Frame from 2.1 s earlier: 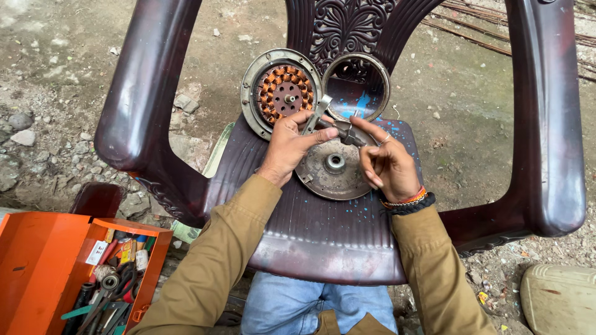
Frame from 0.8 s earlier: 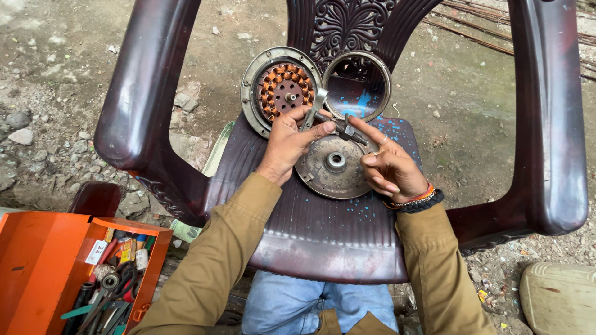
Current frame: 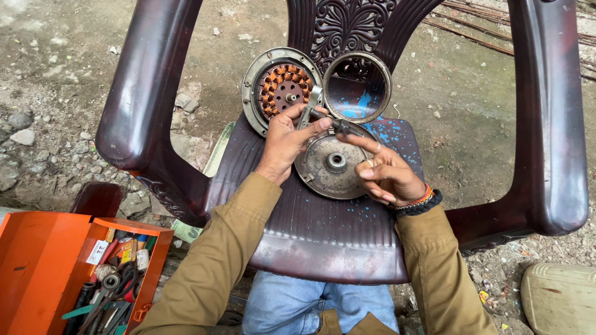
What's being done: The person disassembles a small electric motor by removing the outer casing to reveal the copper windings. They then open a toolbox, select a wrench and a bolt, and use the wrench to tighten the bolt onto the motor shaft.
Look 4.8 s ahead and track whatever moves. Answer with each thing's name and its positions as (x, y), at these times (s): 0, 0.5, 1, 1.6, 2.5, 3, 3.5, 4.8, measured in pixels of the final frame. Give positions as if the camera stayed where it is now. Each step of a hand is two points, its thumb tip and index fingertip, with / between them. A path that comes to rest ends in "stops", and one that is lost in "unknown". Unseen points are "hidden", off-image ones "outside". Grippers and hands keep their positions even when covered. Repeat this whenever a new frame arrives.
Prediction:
dark puller bolt with cross handle: (339, 126) (347, 134) (342, 128) (348, 135) (341, 127) (346, 133) (339, 127) (346, 131)
left hand: (327, 124)/(325, 116) (334, 130)/(331, 121) (329, 125)/(327, 116) (334, 134)/(334, 121) (332, 129)/(331, 117) (334, 130)/(332, 119) (327, 122)/(327, 113) (333, 127)/(332, 118)
right hand: (365, 172)/(341, 138) (365, 167)/(346, 133) (367, 168)/(335, 149) (369, 161)/(350, 125) (370, 170)/(348, 133) (360, 170)/(346, 133) (363, 166)/(335, 143) (344, 152)/(358, 116)

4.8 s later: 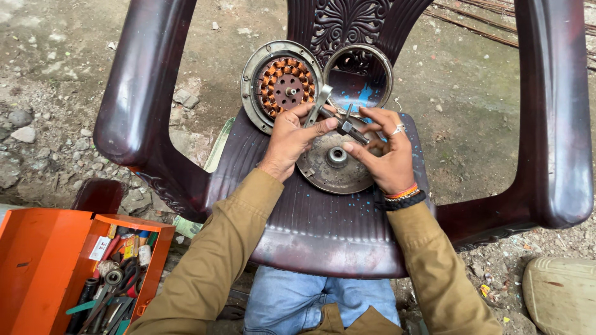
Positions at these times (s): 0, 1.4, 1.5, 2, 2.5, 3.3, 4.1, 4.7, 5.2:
dark puller bolt with cross handle: (346, 128) (345, 135) (342, 136) (336, 145) (335, 145) (336, 146) (338, 148) (337, 150) (337, 145)
silver hooked metal puller arm: (319, 105) (327, 117) (328, 118) (330, 125) (331, 126) (332, 127) (337, 130) (336, 131) (330, 122)
left hand: (333, 123)/(332, 114) (343, 135)/(342, 123) (343, 137)/(341, 126) (343, 142)/(337, 128) (343, 143)/(336, 127) (344, 145)/(337, 128) (347, 147)/(338, 128) (346, 148)/(337, 129) (342, 135)/(341, 125)
right hand: (345, 148)/(359, 112) (350, 142)/(349, 129) (348, 145)/(347, 129) (342, 149)/(344, 135) (341, 150)/(342, 136) (342, 150)/(343, 138) (345, 151)/(346, 140) (345, 153)/(348, 140) (354, 140)/(359, 117)

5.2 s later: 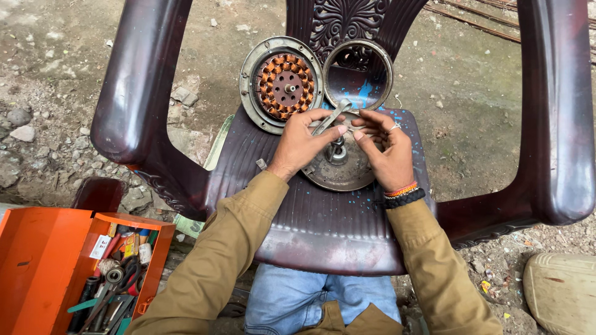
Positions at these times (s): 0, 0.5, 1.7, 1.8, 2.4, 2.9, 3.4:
silver hooked metal puller arm: (332, 117) (343, 129) (418, 133) (410, 129) (375, 130) (387, 124) (392, 130)
left hand: (344, 131)/(344, 120) (353, 142)/(349, 125) (347, 146)/(349, 132) (348, 146)/(347, 132) (350, 146)/(339, 134) stops
right hand: (357, 135)/(362, 112) (361, 125)/(362, 112) (407, 119)/(423, 110) (397, 124)/(418, 108) (367, 128)/(372, 114) (381, 122)/(399, 106) (389, 126)/(412, 112)

